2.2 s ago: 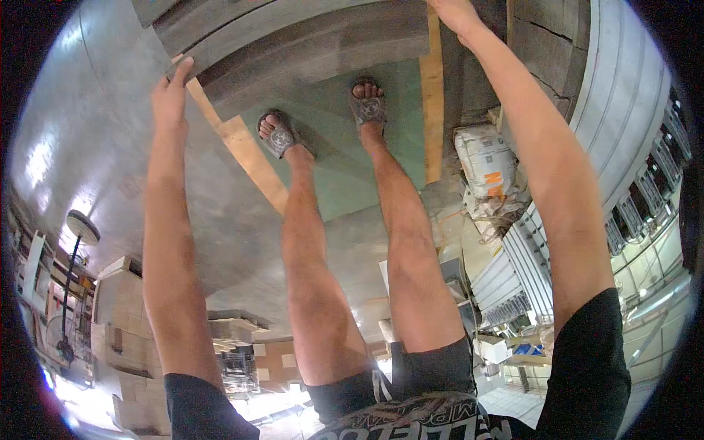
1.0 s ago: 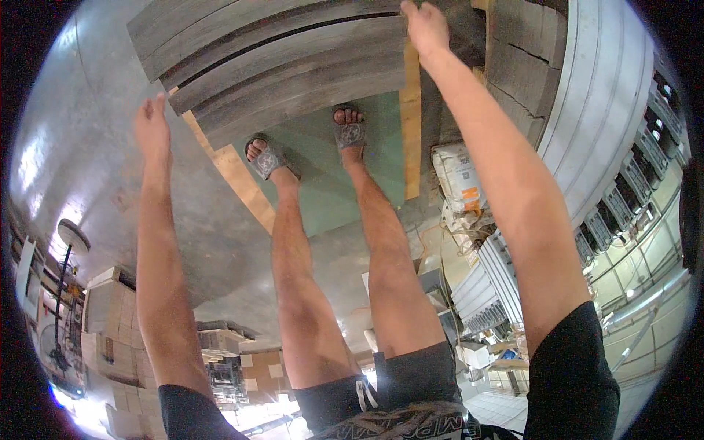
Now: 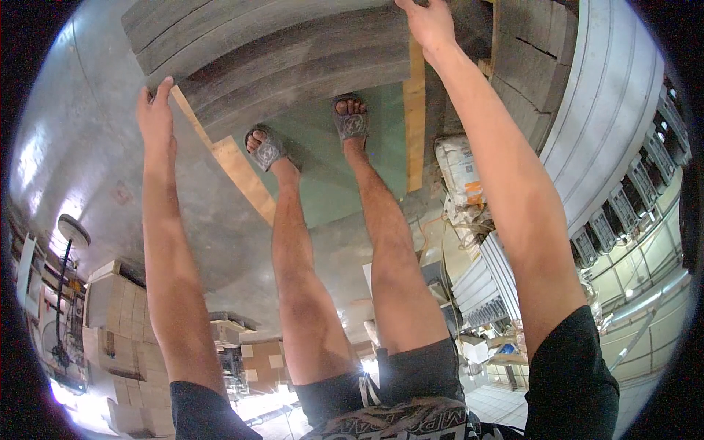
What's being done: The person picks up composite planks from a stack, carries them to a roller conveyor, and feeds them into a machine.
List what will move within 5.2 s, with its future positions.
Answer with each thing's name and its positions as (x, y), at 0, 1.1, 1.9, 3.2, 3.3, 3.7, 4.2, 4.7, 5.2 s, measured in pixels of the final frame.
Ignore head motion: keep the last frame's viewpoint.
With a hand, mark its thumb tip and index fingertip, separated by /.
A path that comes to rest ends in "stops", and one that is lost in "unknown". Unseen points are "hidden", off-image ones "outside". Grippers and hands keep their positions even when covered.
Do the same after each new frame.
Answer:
stack of gray wood-grain planks: (280, 30) (284, 39) (284, 39) (289, 44) (288, 43) (289, 41) (284, 31) stops
left hand: (167, 78)/(163, 80) outside (222, 38)/(198, 5) (184, 90)/(176, 95) (187, 85)/(176, 90) (184, 89)/(169, 97) (320, 199)/(313, 192) (308, 274)/(306, 262) (280, 307)/(278, 301)
right hand: outside outside/(333, 0) (391, 7)/outside (391, 19)/(407, 16) (393, 17)/(407, 14) (394, 14)/(408, 10) (428, 170)/(430, 159) (398, 346)/(397, 340) outside

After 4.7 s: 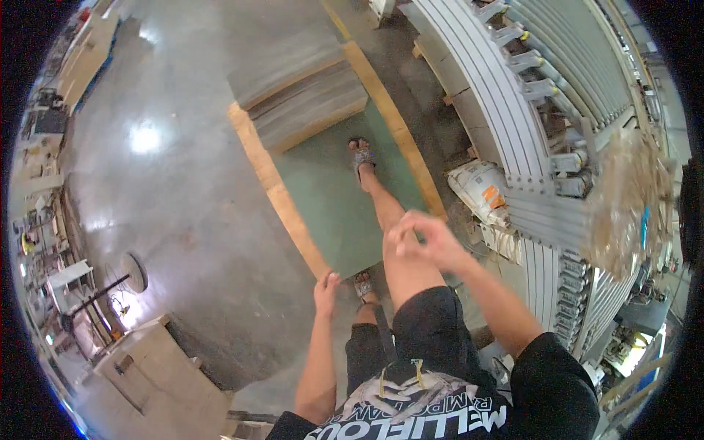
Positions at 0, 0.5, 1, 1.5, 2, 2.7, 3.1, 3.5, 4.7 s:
gray composite plank: hidden hidden hidden (590, 417) (609, 363) (650, 283) (605, 295) (603, 303) hidden
left hand: (334, 276)/(334, 271) (319, 368)/(317, 363) (358, 297)/(356, 298) (531, 299)/(537, 288) (573, 231)/(585, 222) (617, 245)/(626, 233) (570, 306)/(583, 304) (570, 288)/(582, 296) (574, 233)/(580, 221)
right hand: (400, 250)/(394, 238) outside unknown

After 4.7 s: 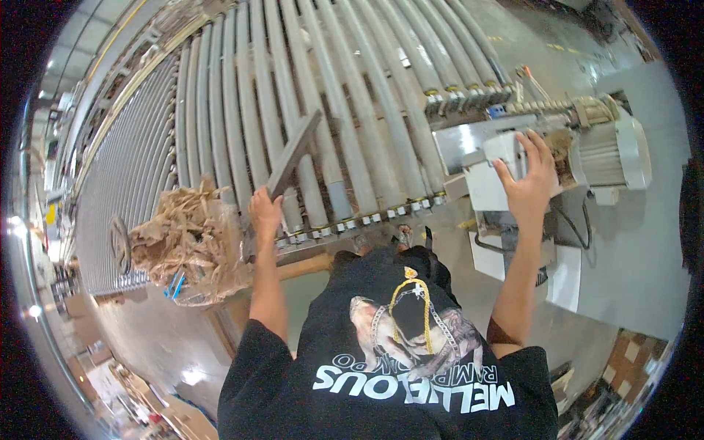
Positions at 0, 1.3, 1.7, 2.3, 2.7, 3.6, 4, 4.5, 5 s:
bundle of gray planks: (293, 154) (290, 164) (290, 162) (285, 179) (285, 179) (290, 177) stops
gray composite plank: hidden hidden (457, 167) (454, 168) (429, 172) (281, 186) hidden hidden hidden
gray composite plank: hidden hidden hidden hidden hidden hidden (125, 280) (157, 243) (121, 254)
left hand: (277, 198)/(264, 190) (285, 219)/(275, 215) (273, 214)/(256, 202) (439, 185)/(433, 157) (380, 196)/(374, 186) (283, 228)/(273, 233) (196, 319)/(201, 319) (176, 250)/(172, 240) (133, 285)/(128, 281)
right hand: (500, 161)/(521, 136) (488, 161)/(510, 136) (500, 157)/(521, 134) (499, 158)/(518, 135) (497, 161)/(515, 139) (529, 149)/(541, 130) (551, 141)/(560, 124) (479, 172)/(486, 149) (414, 223)/(414, 218)

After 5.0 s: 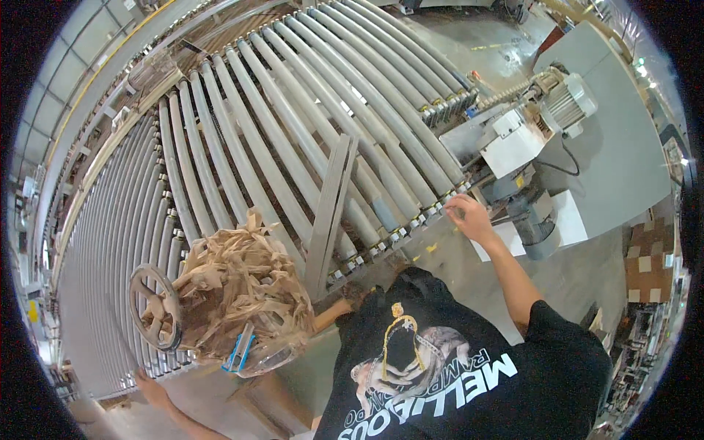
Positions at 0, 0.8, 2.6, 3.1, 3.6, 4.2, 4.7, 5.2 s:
gray composite plank: (123, 335) (383, 172) hidden hidden hidden hidden hidden hidden
left hand: (145, 372)/(137, 369) (365, 219)/(352, 221) (330, 295)/(316, 301) (327, 286)/(302, 299) (318, 291)/(294, 300) (303, 302)/(287, 305) (303, 301)/(287, 305) (340, 325)/(330, 326)
right hand: (449, 211)/(448, 207) (406, 233)/(403, 229) (348, 204)/(323, 199) (354, 188)/(312, 176) (346, 168)/(320, 137) (342, 121)/(328, 134) (338, 130)/(325, 136) (342, 222)/(296, 193)

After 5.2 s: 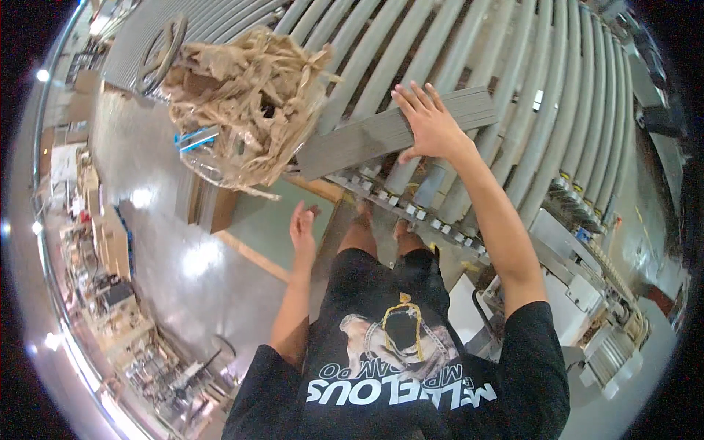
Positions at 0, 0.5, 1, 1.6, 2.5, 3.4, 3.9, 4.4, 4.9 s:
bundle of gray planks: (391, 132) (403, 155) (318, 283) (211, 302) (179, 197) (179, 202) (188, 202) (193, 202) (195, 201)
left hand: (307, 213)/(302, 203) (351, 259)/(346, 250) (383, 272)/(379, 247) (237, 280)/(245, 268) (202, 208)/(208, 204) (196, 231)/(200, 238) (207, 235)/(211, 242) (211, 233)/(213, 234) (211, 238)/(211, 236)
right hand: (405, 154)/(401, 89) (452, 166)/(443, 119) (386, 273)/(375, 229) (258, 273)/(265, 235) (203, 173)/(216, 167) (210, 164)/(218, 152) (220, 168)/(226, 156) (220, 164)/(226, 152) (221, 153)/(230, 150)

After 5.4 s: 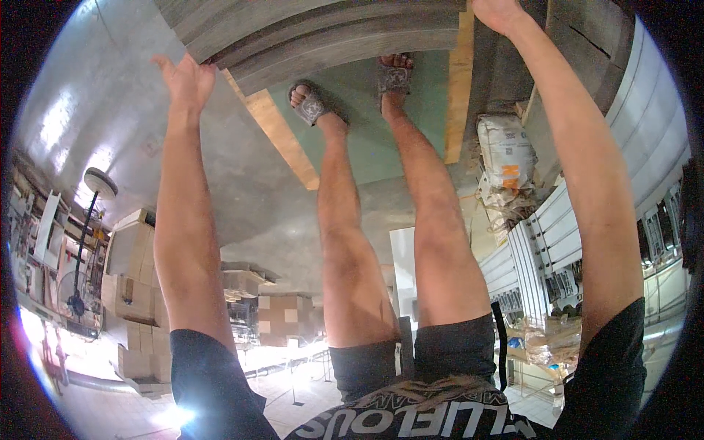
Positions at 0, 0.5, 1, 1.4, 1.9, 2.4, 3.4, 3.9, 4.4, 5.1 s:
bundle of gray planks: (330, 24) (341, 27) (347, 31) (348, 29) (328, 6) (328, 6) (328, 6) (328, 6) hidden hidden
gray composite plank: hidden hidden hidden hidden hidden hidden (517, 292) (513, 286) (542, 282) (541, 288)
left hand: (153, 56)/(206, 33) (163, 57)/(211, 38) (175, 57)/(215, 47) (185, 71)/(217, 70) (287, 170)/(288, 165) (306, 223)/(306, 219) (465, 278)/(478, 266) (517, 282)/(535, 279) (537, 277)/(548, 276) (531, 286)/(540, 286)
right hand: outside outside outside outside (481, 102)/(467, 99) (405, 242)/(405, 233) (448, 294)/(450, 287) (474, 297)/(475, 292) (472, 299)/(474, 293) (483, 339)/(485, 340)

